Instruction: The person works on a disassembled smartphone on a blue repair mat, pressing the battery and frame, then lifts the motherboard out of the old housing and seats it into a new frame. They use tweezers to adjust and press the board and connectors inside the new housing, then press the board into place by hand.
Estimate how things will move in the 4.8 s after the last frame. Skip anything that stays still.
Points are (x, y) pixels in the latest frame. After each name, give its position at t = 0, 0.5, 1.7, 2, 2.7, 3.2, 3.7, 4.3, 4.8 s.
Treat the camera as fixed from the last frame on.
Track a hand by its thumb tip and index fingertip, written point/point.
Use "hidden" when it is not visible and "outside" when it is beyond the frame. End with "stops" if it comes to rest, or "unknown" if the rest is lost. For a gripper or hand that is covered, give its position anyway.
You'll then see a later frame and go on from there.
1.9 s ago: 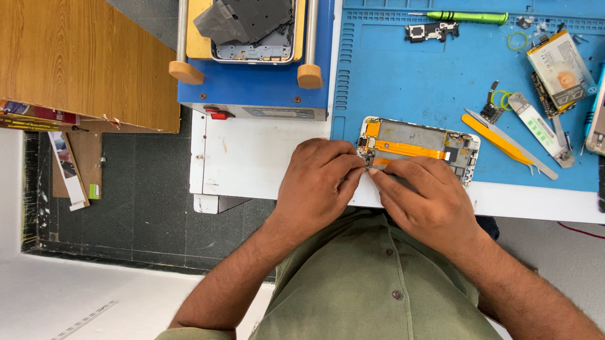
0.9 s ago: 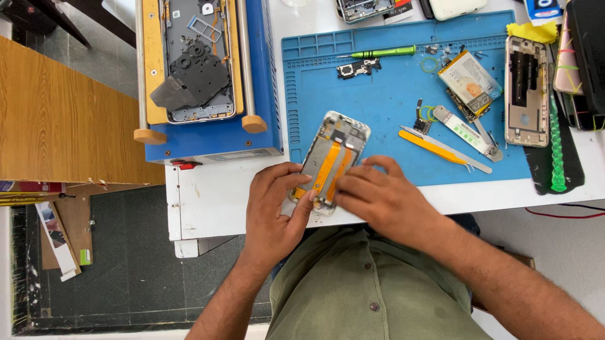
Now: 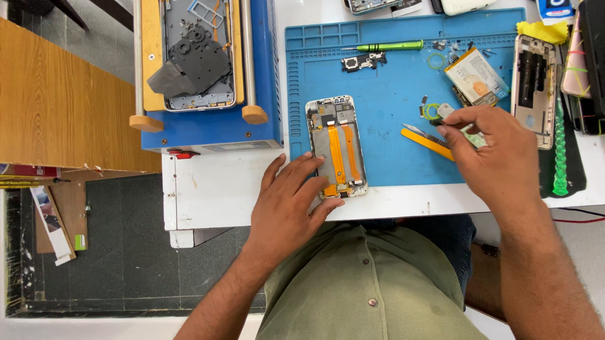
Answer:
small black phone component: (437, 122) (369, 190) (361, 186) (360, 183) stops
right hand: (441, 131)/(450, 122) (382, 194)/(381, 187) (368, 205)/(369, 187) (372, 199)/(367, 187) (374, 197)/(367, 188) (377, 197)/(370, 188) (374, 195)/(369, 188) (375, 191)/(368, 183) (376, 194)/(365, 182)

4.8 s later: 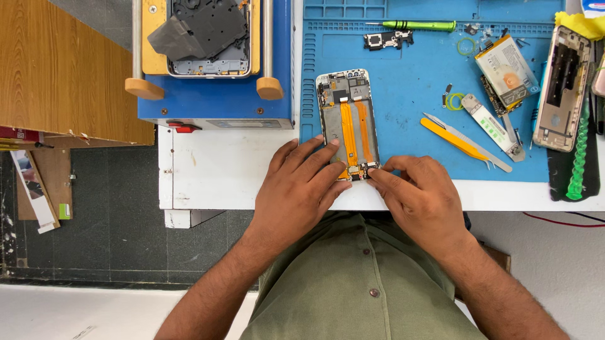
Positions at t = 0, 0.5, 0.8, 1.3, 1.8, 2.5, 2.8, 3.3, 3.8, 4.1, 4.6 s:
left hand: (348, 187)/(339, 167) (338, 192)/(357, 171) (334, 191)/(357, 168) (336, 191)/(356, 170) (345, 194)/(361, 173) (348, 192)/(361, 172) stops
right hand: (382, 185)/(373, 172) (374, 190)/(371, 175) (370, 192)/(368, 177) (371, 187)/(375, 169) (373, 187)/(376, 176) (382, 186)/(371, 166) (380, 186)/(374, 167) (392, 186)/(377, 167) (394, 184)/(377, 166) (385, 184)/(377, 162) (393, 182)/(376, 167)

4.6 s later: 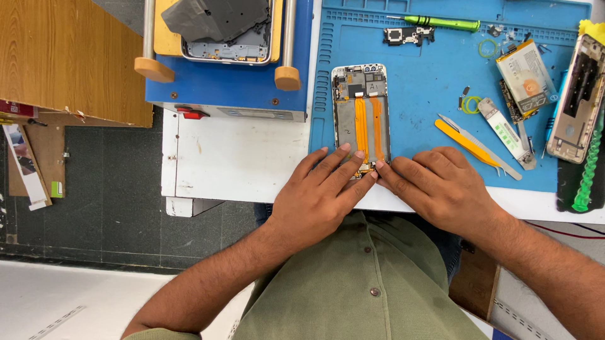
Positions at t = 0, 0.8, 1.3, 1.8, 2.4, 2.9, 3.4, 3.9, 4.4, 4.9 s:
white phone frame with orange flex cables: (361, 121) (360, 121) (359, 120) (361, 120) (359, 120) (357, 119) (354, 119) (352, 120) (355, 110) (358, 110)
small black phone component: hidden hidden hidden hidden (378, 169) (378, 169) (377, 171) (394, 167) stops
left hand: (356, 188)/(369, 172) (355, 189)/(368, 172) (353, 186)/(368, 169) (355, 186)/(371, 167) (349, 182)/(363, 166) (347, 184)/(364, 162) (349, 184)/(361, 164) (343, 184)/(365, 156) (366, 148)/(376, 144) (383, 163)/(374, 149)
right hand: (399, 182)/(382, 166) (388, 181)/(382, 163) (396, 187)/(384, 172) (393, 182)/(376, 162) (391, 180)/(394, 159) (402, 180)/(402, 166) (377, 193)/(378, 165) (396, 184)/(404, 162) (461, 166)/(467, 153) (460, 166)/(468, 157)

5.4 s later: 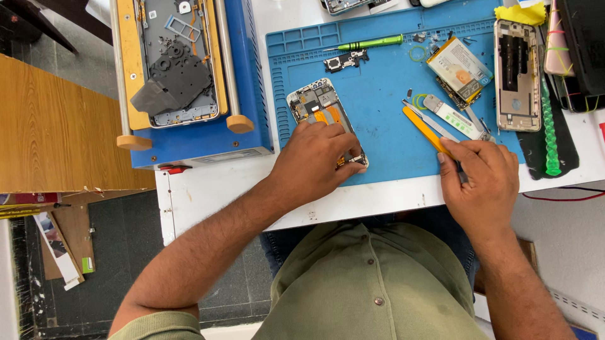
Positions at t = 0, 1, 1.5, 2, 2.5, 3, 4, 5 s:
white phone frame with orange flex cables: (327, 128) (330, 134) (331, 136) (339, 134) stops
orange tweezers: (428, 134) (430, 134) (473, 149) (543, 158) (535, 159) (457, 149) (418, 139) (418, 139)
phone motherboard: (454, 94) (454, 94) (454, 94) (454, 94) (454, 94) (454, 94) (460, 90) (387, 149)
left hand: (363, 170)/(353, 158) (359, 180)/(355, 165) (362, 167)/(359, 162) (356, 157)/(362, 128) (358, 169)/(347, 84) (355, 169)/(348, 91) (355, 150)/(351, 92) (362, 139)/(369, 135)
right hand: (440, 157)/(445, 147) (436, 154)/(447, 142) (467, 149)/(482, 149) (499, 143)/(516, 137) (492, 149)/(508, 146) (444, 161)/(455, 146) (461, 107)/(478, 102) (418, 149)/(407, 140)

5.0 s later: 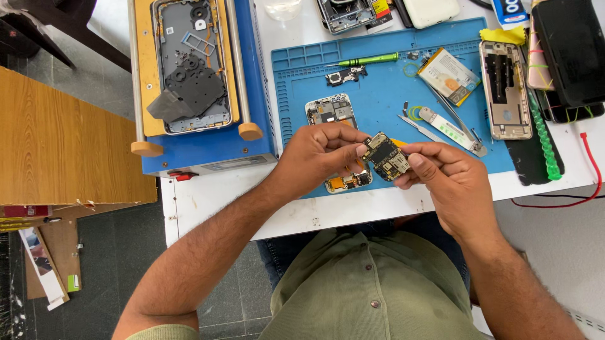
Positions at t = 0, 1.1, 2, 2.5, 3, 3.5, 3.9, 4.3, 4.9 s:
phone motherboard: (387, 157) (385, 155) (440, 107) (354, 92) (353, 106) (352, 120) (349, 123) (343, 123) (341, 123)
left hand: (361, 148)/(368, 145) (360, 155)/(372, 128) (358, 159)/(331, 99) (365, 165)/(339, 117) (362, 167)/(326, 119) (356, 181)/(320, 115) (355, 181)/(330, 131) (353, 185)/(322, 141) (354, 188)/(316, 143)
right hand: (415, 158)/(403, 150) (402, 183)/(423, 137) (465, 110)/(468, 104) (379, 88)/(368, 71) (375, 100)/(367, 91) (370, 112)/(366, 103) (368, 110)/(362, 104) (362, 114)/(354, 109) (353, 125)/(352, 112)

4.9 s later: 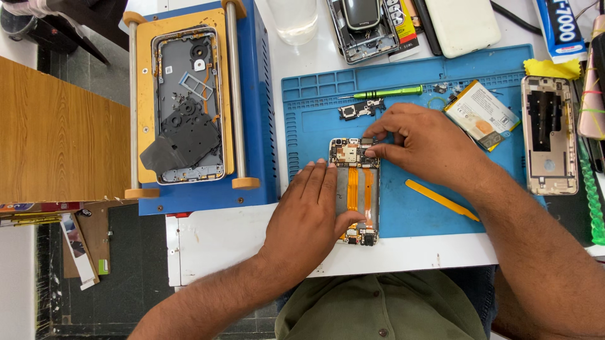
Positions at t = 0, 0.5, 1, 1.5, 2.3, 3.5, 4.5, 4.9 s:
white phone frame with orange flex cables: (354, 192) (354, 192) (354, 192) (356, 194) (365, 173) (368, 176) (374, 177) (375, 179)
small black phone component: (369, 239) (369, 239) (369, 239) (369, 239) (375, 225) stops
phone motherboard: (354, 153) (355, 154) (355, 155) (360, 156) (372, 132) (375, 134) (377, 140) (377, 149)
left hand: (365, 223)/(327, 171) (365, 222)/(331, 169) (367, 223)/(337, 165) (373, 224)/(342, 165) (351, 136)/(358, 106) (351, 138)/(363, 113) (349, 141)/(364, 114) (348, 151)/(363, 128)
right hand: (369, 153)/(369, 138) (369, 153)/(370, 139) (366, 155)/(362, 139) (371, 183)/(363, 138) (376, 159)/(365, 114) (379, 145)/(380, 116) (378, 153)/(375, 127) (381, 162)/(391, 143)

